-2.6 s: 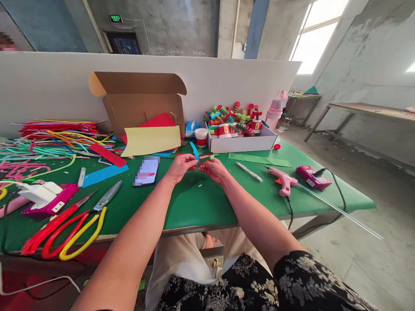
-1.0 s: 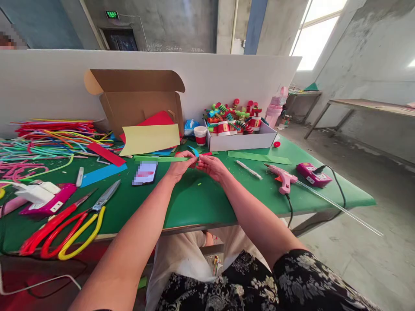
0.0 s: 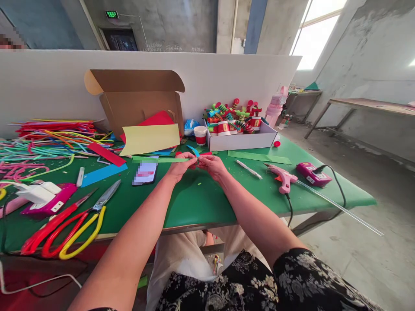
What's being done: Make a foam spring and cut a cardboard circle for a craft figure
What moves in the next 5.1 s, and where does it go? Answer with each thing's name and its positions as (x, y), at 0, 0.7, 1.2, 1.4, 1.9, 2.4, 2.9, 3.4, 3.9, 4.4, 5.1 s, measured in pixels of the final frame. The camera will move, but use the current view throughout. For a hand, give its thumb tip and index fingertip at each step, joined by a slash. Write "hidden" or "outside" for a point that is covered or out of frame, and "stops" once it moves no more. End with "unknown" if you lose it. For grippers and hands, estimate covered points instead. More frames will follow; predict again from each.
left hand: (201, 158)/(196, 160) (177, 141)/(184, 151) (168, 139)/(183, 150) (166, 139)/(183, 149) (181, 144)/(183, 150) (199, 156)/(201, 162) (187, 144)/(187, 157) (166, 137)/(172, 148) (194, 150)/(192, 161) (201, 156)/(195, 160) (202, 161)/(195, 164)
right hand: (196, 156)/(199, 158) (208, 149)/(210, 151) (215, 147)/(219, 149) (220, 144)/(222, 147) (225, 141)/(227, 145) (202, 150)/(203, 151) (200, 154)/(204, 156) (216, 146)/(219, 149) (209, 149)/(212, 151) (196, 158)/(199, 159) (225, 140)/(227, 146)

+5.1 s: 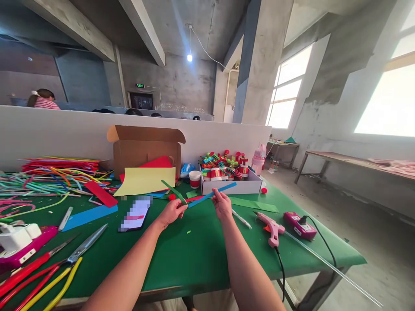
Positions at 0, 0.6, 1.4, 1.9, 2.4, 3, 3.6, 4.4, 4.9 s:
left hand: (191, 205)/(185, 208) (199, 202)/(191, 206) (196, 203)/(196, 206) (190, 201)/(187, 206) (191, 201)/(185, 206) (192, 199)/(187, 203) (192, 198)/(188, 202) stops
right hand: (213, 187)/(215, 191) (195, 206)/(195, 202) (193, 208)/(190, 204) (188, 206)/(188, 201) (186, 201)/(190, 203) (188, 199)/(191, 202) (190, 197)/(191, 200) stops

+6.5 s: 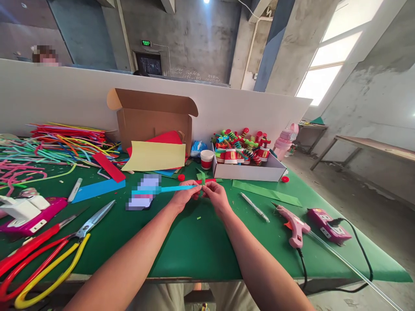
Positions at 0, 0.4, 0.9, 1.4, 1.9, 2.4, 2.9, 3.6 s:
right hand: (200, 185)/(204, 188) (202, 184)/(203, 185) (211, 182)/(211, 183) (209, 178)/(209, 177) (205, 181)/(205, 181) (202, 184)/(205, 187) (205, 181)/(207, 183) (202, 185)/(204, 186)

